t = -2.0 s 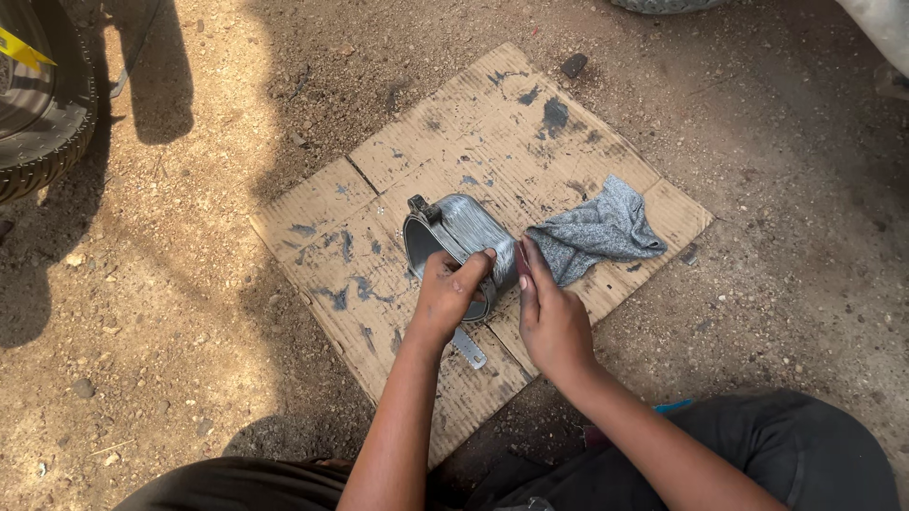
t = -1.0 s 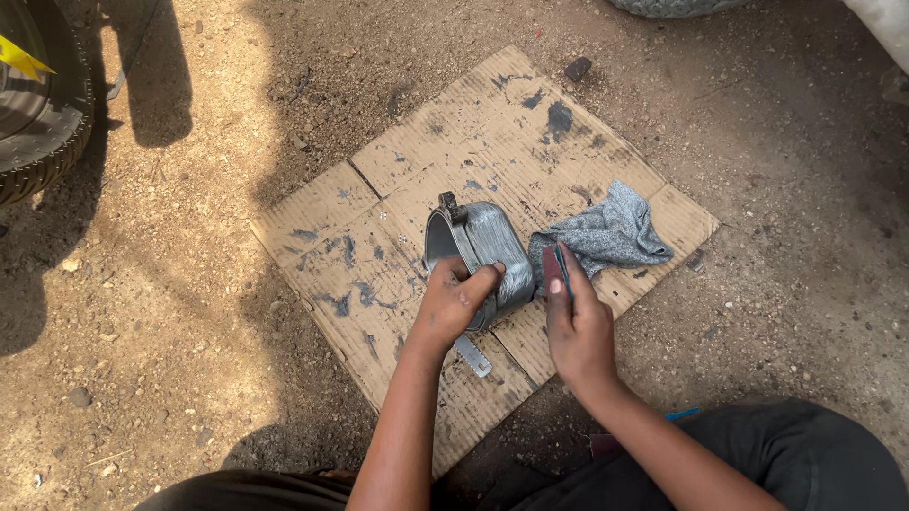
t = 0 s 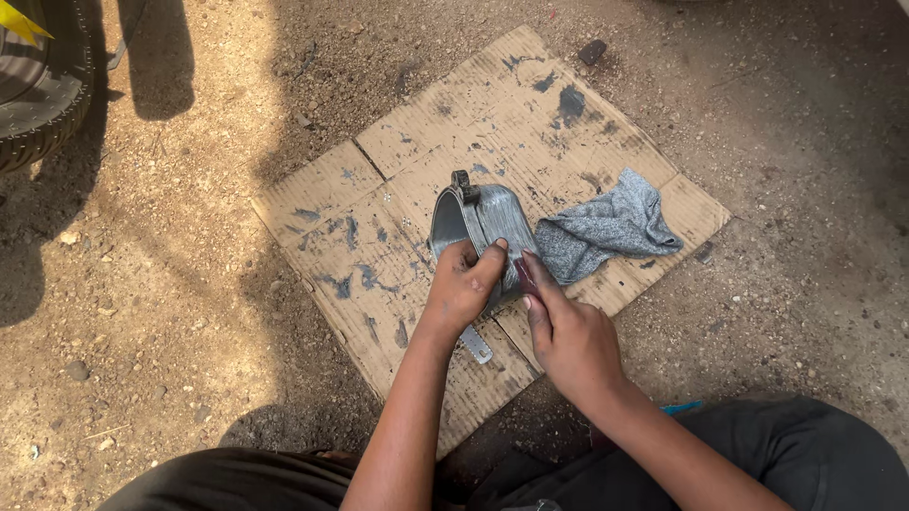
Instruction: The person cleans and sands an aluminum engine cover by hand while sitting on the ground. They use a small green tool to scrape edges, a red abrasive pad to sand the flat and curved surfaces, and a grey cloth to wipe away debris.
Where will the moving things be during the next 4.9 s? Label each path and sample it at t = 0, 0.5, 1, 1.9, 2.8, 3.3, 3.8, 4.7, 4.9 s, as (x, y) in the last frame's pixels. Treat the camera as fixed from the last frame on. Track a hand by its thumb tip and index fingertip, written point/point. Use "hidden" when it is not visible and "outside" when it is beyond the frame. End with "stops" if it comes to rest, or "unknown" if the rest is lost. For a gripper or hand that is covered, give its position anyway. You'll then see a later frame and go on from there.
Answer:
aluminum engine cover: (484, 238) (492, 235) (492, 244) (493, 264) (508, 264) (509, 276) stops
red abrasive pad: (525, 277) (598, 232) (588, 222) (529, 251) (483, 332) (534, 232) hidden hidden hidden
left hand: (502, 244)/(494, 276) (527, 261)/(498, 276) (488, 226)/(500, 222) (480, 225)/(486, 253) (484, 232)/(492, 258) (488, 229)/(495, 245) (496, 240)/(510, 245) (504, 239)/(512, 259) (492, 241)/(506, 258)
right hand: (528, 298)/(530, 247) (591, 243)/(592, 232) (590, 233)/(586, 212) (569, 254)/(539, 239) (492, 310)/(489, 306) (539, 248)/(540, 230) (537, 256)/(541, 203) (526, 219)/(517, 187) (525, 223)/(521, 191)

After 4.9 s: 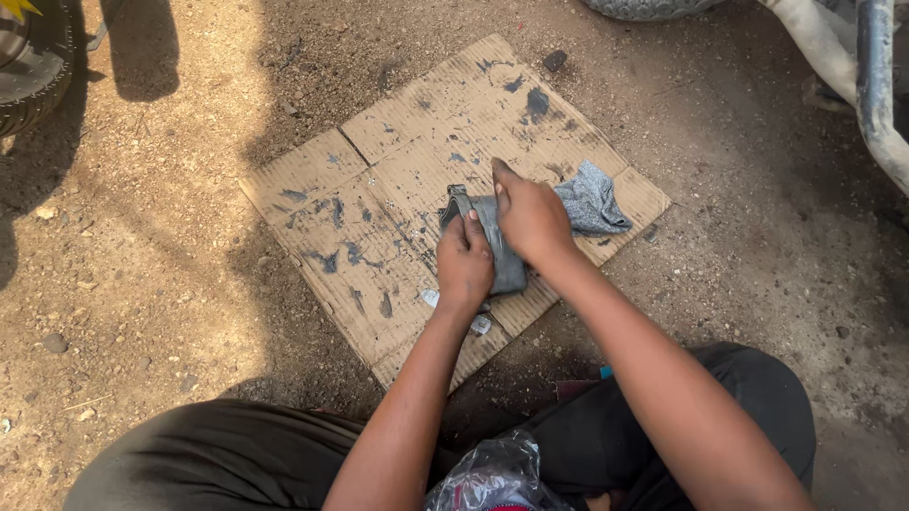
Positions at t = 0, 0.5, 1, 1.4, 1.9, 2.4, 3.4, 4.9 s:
red abrasive pad: hidden hidden hidden hidden (546, 250) (528, 231) (498, 270) (499, 231)
left hand: (474, 213)/(485, 230) (485, 224)/(486, 248) (480, 216)/(486, 239) (476, 214)/(474, 243) (486, 215)/(489, 243) (487, 207)/(488, 248) (479, 207)/(494, 243) (473, 201)/(498, 241)
right hand: (502, 199)/(499, 172) (509, 196)/(504, 173) (506, 278)/(505, 238) (521, 236)/(516, 198) (571, 254)/(553, 232) (520, 228)/(519, 221) (507, 279)/(495, 269) (501, 248)/(495, 242)

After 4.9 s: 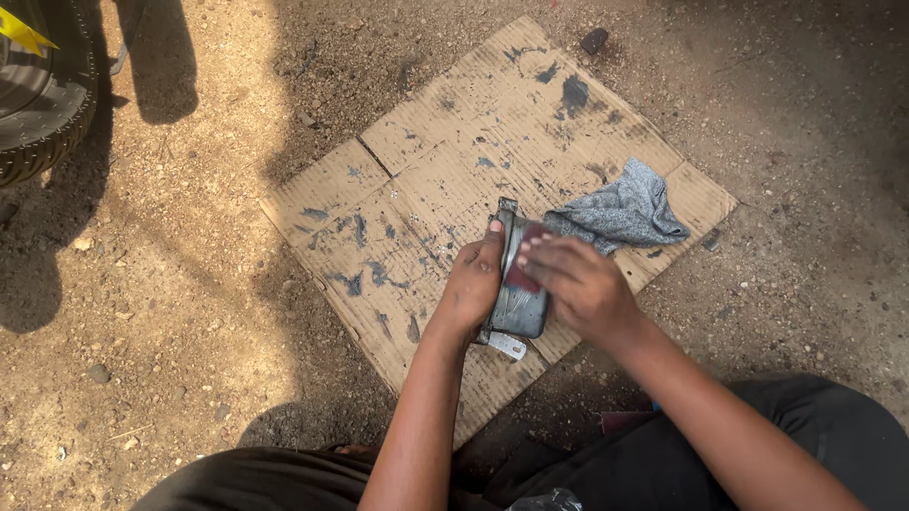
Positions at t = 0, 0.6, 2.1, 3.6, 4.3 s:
aluminum engine cover: (516, 280) (523, 265) (512, 285) (505, 295) (519, 276)
left hand: (497, 222)/(528, 264) (499, 230)/(523, 265) (499, 242)/(507, 244) (490, 241)/(524, 248) (492, 233)/(528, 246)
right hand: (531, 275)/(524, 270) (526, 308)/(524, 277) (522, 273)/(519, 216) (504, 302)/(507, 235) (496, 376)/(517, 286)

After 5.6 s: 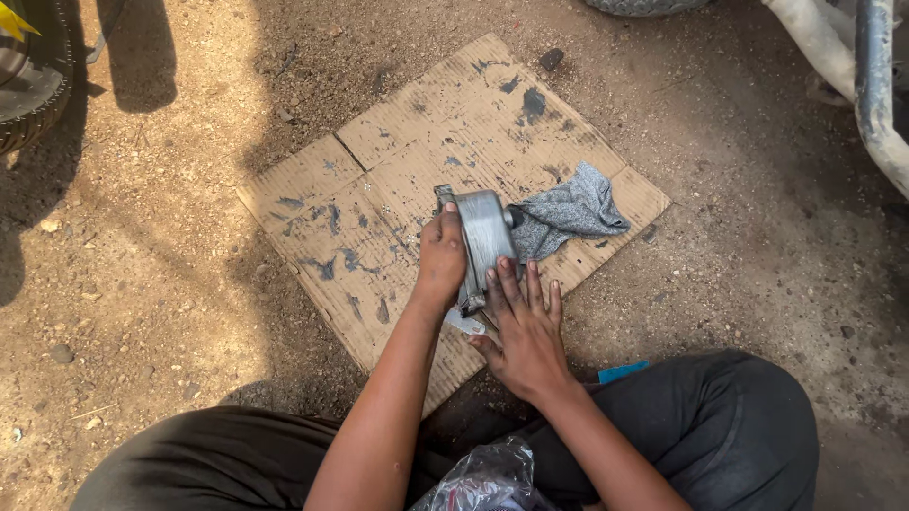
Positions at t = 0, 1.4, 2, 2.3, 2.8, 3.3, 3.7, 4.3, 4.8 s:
aluminum engine cover: (483, 241) (468, 234) (464, 239) (465, 234) (471, 252) (476, 259) (473, 234) (480, 237) (468, 242)
right hand: (470, 330)/(497, 264) (461, 274)/(482, 215) (483, 236)/(476, 194) (476, 253)/(473, 205) (468, 212)/(462, 177) (457, 227)/(471, 180) (474, 296)/(483, 237) (481, 312)/(485, 254) (470, 274)/(475, 226)

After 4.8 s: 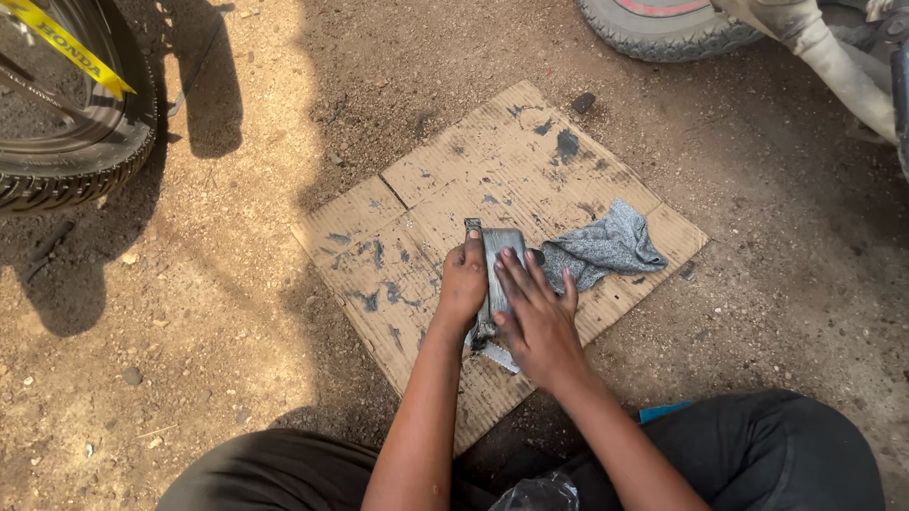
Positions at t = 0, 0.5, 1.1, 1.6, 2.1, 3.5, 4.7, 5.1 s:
aluminum engine cover: (496, 274) (498, 282) (501, 307) (482, 272) (490, 274) (494, 298) (486, 263) (492, 258)
left hand: (476, 233)/(492, 258) (477, 238)/(492, 261) (485, 251)/(498, 264) (465, 222)/(489, 232) (466, 236)/(491, 257) (480, 247)/(498, 263) (462, 228)/(469, 244) (458, 213)/(467, 239)
right hand: (497, 304)/(501, 259) (508, 264)/(503, 237) (501, 251)/(495, 221) (488, 255)/(477, 214) (490, 311)/(493, 258) (503, 268)/(516, 231) (498, 251)/(493, 213) (517, 318)/(530, 265)

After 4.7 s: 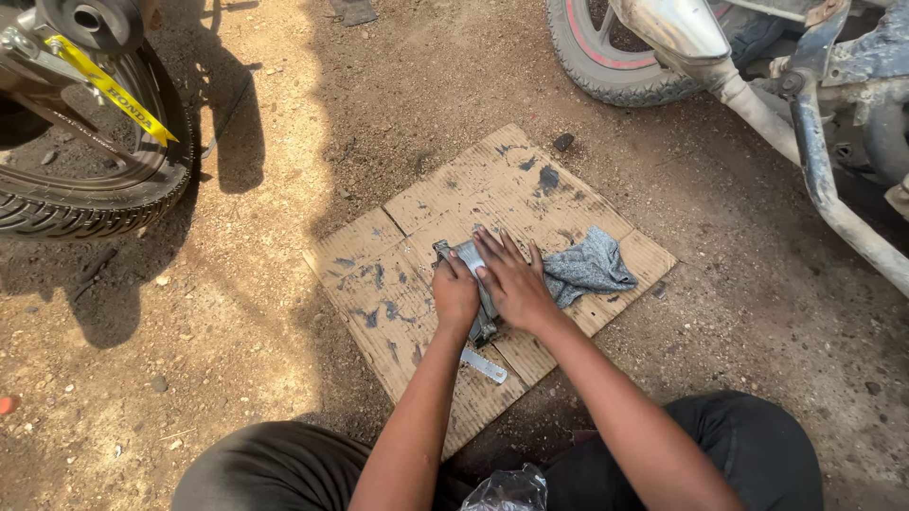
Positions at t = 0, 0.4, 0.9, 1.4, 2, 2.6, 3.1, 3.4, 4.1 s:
left hand: (451, 249)/(459, 264) (449, 236)/(458, 259) (453, 234)/(465, 256) (452, 233)/(468, 258) (450, 238)/(462, 256) (454, 238)/(470, 252) (456, 231)/(475, 249) stops
right hand: (478, 267)/(476, 235) (496, 327)/(508, 280) (479, 328)/(487, 282) (474, 317)/(481, 272) (482, 268)/(474, 244) (462, 270)/(466, 235) (457, 291)/(473, 245) (472, 291)/(486, 252) (495, 302)/(492, 274)

